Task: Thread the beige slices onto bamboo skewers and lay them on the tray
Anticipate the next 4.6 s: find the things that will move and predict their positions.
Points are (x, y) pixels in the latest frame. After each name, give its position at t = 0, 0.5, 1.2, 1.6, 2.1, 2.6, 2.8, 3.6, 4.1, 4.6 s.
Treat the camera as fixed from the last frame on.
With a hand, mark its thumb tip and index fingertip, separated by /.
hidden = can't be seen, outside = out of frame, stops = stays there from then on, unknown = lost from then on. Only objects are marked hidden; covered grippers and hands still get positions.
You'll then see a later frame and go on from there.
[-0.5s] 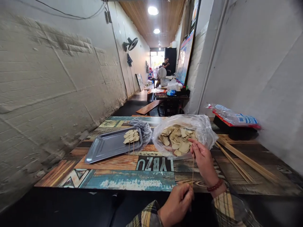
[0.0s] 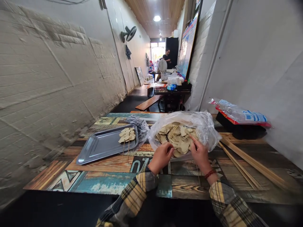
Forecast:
bamboo skewer: (196, 158) (200, 152) (195, 150) (186, 153) (199, 156) (188, 155) (189, 157) (184, 155) (186, 154) (187, 153)
left hand: (173, 149)/(174, 152) (180, 149)/(179, 149) (175, 135)/(171, 135) (169, 134)/(167, 135) (169, 133)/(167, 133) (170, 135)/(167, 133) (170, 134)/(168, 134) (169, 134)/(167, 134) (172, 135)/(170, 137) (172, 135)/(168, 135)
right hand: (191, 143)/(187, 137) (195, 133)/(191, 129) (189, 135)/(184, 134) (179, 146)/(175, 142) (195, 135)/(193, 130) (181, 144)/(176, 138) (180, 144)/(175, 138) (178, 146)/(173, 141) (179, 145)/(173, 140) (181, 143)/(176, 137)

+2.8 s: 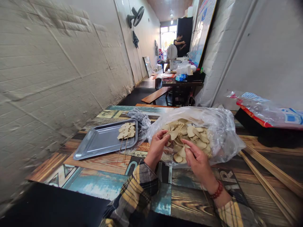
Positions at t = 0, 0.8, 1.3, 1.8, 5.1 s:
bamboo skewer: (195, 166) (189, 162) (191, 161) (193, 160) hidden
left hand: (172, 134)/(170, 133) (171, 134)/(169, 134) (175, 136)/(173, 137) (174, 136)/(171, 136) (174, 136)/(171, 139)

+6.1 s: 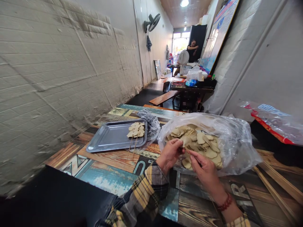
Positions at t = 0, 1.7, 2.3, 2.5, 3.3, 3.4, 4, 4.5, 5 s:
bamboo skewer: hidden (202, 178) (198, 172) (196, 171) (200, 174) (200, 174) (215, 167) (213, 168) (210, 170)
beige slice: (184, 143) (186, 145) (184, 140) (181, 138) (188, 146) (189, 147) (207, 139) (203, 139) (198, 141)
left hand: (186, 141)/(182, 145) (190, 143)/(189, 147) (185, 138)/(181, 144) (181, 135)/(178, 142) (191, 143)/(186, 151) (193, 144)/(187, 152) (191, 155)/(192, 155) (192, 157)/(194, 157) (188, 140)/(184, 141)

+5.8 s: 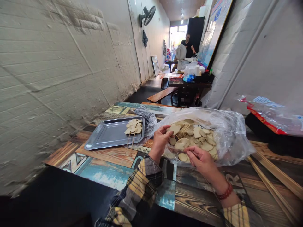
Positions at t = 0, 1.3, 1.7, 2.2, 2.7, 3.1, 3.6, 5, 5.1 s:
beige slice: (174, 129) (173, 129) (173, 128) (174, 130) (175, 130) (175, 130) (175, 131) (180, 132) (180, 132)
left hand: (176, 131)/(172, 128) (174, 132)/(172, 127) (174, 132)/(173, 128) (177, 133)/(174, 128) (174, 130)/(172, 129) (173, 130)/(170, 131) (174, 132)/(170, 133) (179, 131)/(178, 132) (181, 133)/(179, 134)

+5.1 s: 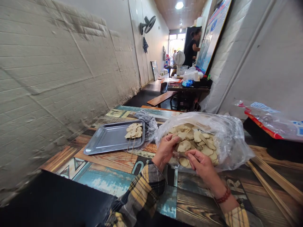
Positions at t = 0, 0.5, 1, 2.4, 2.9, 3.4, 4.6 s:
bamboo skewer: (196, 167) (195, 168) (195, 169) (213, 163) (213, 161) (215, 158) (205, 163)
beige slice: (184, 146) (182, 147) (184, 147) (205, 138) (205, 137) (208, 137) (193, 143)
beige slice: (181, 137) (178, 142) (181, 141) (202, 131) (204, 130) (205, 130) (190, 136)
left hand: (182, 138)/(180, 138) (178, 135)/(176, 140) (181, 137)/(180, 139) (191, 153)/(195, 152) (181, 139)/(183, 135) (187, 134)/(188, 135) (179, 137)/(175, 135)
right hand: (187, 154)/(185, 157) (185, 155)/(184, 160) (187, 155)/(185, 159) (209, 142)/(206, 147) (209, 142)/(205, 147) (210, 141)/(205, 145) (198, 148)/(197, 152)

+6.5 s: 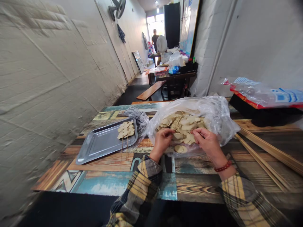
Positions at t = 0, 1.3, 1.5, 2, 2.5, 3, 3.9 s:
bamboo skewer: hidden (199, 144) (200, 144) (199, 144) (199, 144) (198, 145) (192, 152)
beige slice: hidden (189, 127) (189, 127) (189, 127) (189, 127) (187, 128) (178, 139)
beige slice: hidden (186, 122) (186, 121) (186, 121) (186, 121) (184, 123) (174, 133)
beige slice: (177, 135) (167, 130) (167, 129) (180, 137) hidden hidden hidden
beige slice: hidden hidden hidden hidden hidden (170, 128) (164, 123)
left hand: (173, 136)/(175, 133) (165, 130)/(165, 130) (163, 126)/(163, 128) (176, 135)/(179, 136) (176, 139)/(176, 139) (169, 132)/(171, 125) (162, 124)/(160, 125)

